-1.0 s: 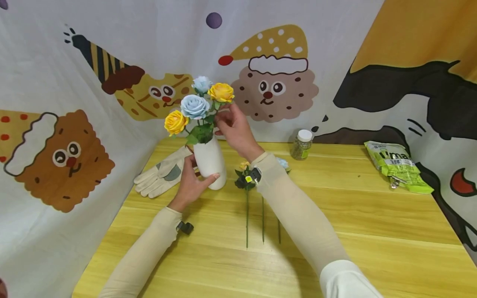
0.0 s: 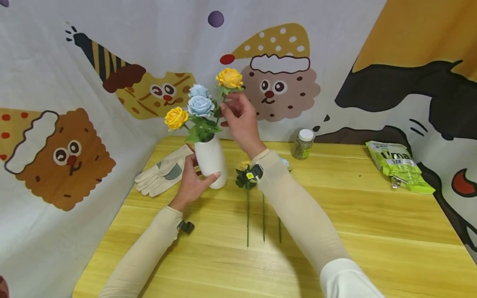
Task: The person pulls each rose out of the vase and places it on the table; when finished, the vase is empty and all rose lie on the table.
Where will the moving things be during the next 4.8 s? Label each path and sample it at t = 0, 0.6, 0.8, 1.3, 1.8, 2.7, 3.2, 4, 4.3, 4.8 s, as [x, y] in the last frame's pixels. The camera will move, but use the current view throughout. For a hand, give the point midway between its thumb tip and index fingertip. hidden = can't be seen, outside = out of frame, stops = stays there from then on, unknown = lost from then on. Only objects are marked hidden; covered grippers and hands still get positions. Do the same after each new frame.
yellow rose: [223, 98] [242, 93] [252, 94] [276, 103] [300, 114] [313, 140] [305, 162] [297, 184] [294, 184] [293, 184]
right hand: [223, 100] [246, 91] [259, 93] [284, 104] [306, 115] [315, 139] [308, 158] [302, 177] [303, 180] [301, 176]

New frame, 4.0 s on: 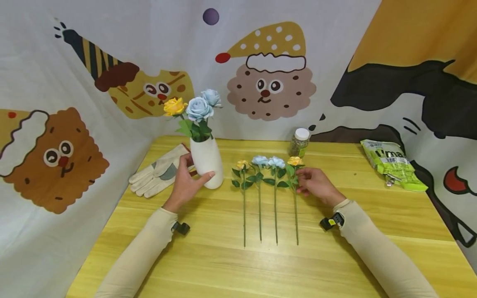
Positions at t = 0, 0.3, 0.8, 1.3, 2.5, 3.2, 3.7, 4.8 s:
light blue rose: [211, 102] [211, 102] [211, 102] [211, 102] [211, 102] [211, 102] [212, 112] [234, 88]
right hand: [298, 176] [299, 179] [298, 175] [303, 167] [255, 135] [210, 119] [207, 119] [232, 86]

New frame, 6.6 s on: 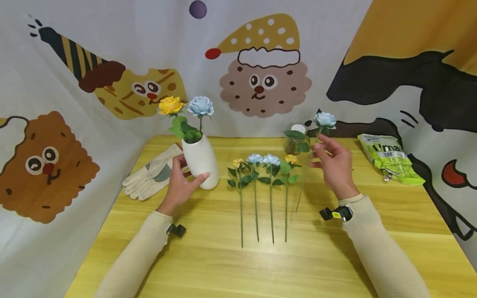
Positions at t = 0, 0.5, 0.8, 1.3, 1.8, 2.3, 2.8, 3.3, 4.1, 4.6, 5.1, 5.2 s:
light blue rose: [314, 144] [312, 162] [310, 169] [305, 175] [304, 178] [302, 177] stops
right hand: [319, 139] [315, 157] [312, 163] [310, 171] [311, 175] [311, 174] [312, 157] [288, 142] [233, 123] [202, 124] [201, 116] [203, 111]

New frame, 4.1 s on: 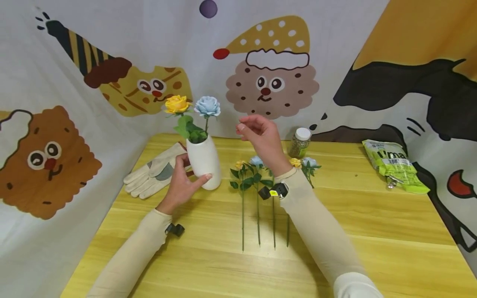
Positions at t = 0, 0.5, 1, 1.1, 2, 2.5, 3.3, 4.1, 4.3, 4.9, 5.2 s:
light blue rose: [207, 119] [207, 119] [210, 115] [211, 112] [248, 105] [298, 112] [329, 145] [334, 164] [335, 170] [328, 184] [328, 185]
right hand: [240, 124] [208, 125] [207, 116] [210, 112] [249, 103] [298, 109] [328, 143] [336, 158] [338, 164] [331, 176] [331, 177]

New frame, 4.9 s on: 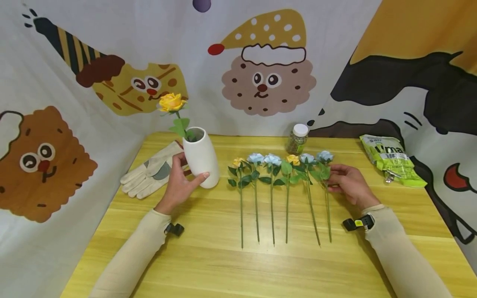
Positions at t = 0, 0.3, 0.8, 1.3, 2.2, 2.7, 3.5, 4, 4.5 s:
yellow rose: [178, 115] [178, 115] [178, 115] [178, 115] [178, 115] [178, 115] [178, 115] [180, 118] [193, 111]
right hand: [329, 172] [329, 174] [335, 171] [339, 159] [290, 136] [242, 125] [186, 123] [184, 124] [193, 111]

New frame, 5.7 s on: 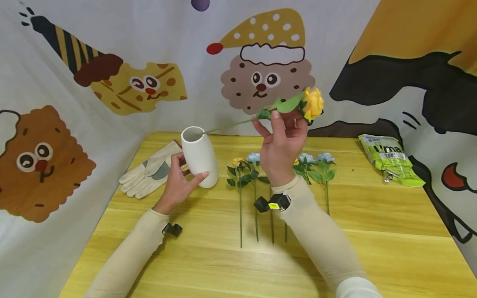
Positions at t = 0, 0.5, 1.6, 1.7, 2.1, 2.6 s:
yellow rose: [280, 110] [314, 123] [340, 159] [345, 163] [356, 171] [345, 181]
right hand: [281, 110] [315, 122] [342, 155] [347, 157] [357, 165] [348, 173]

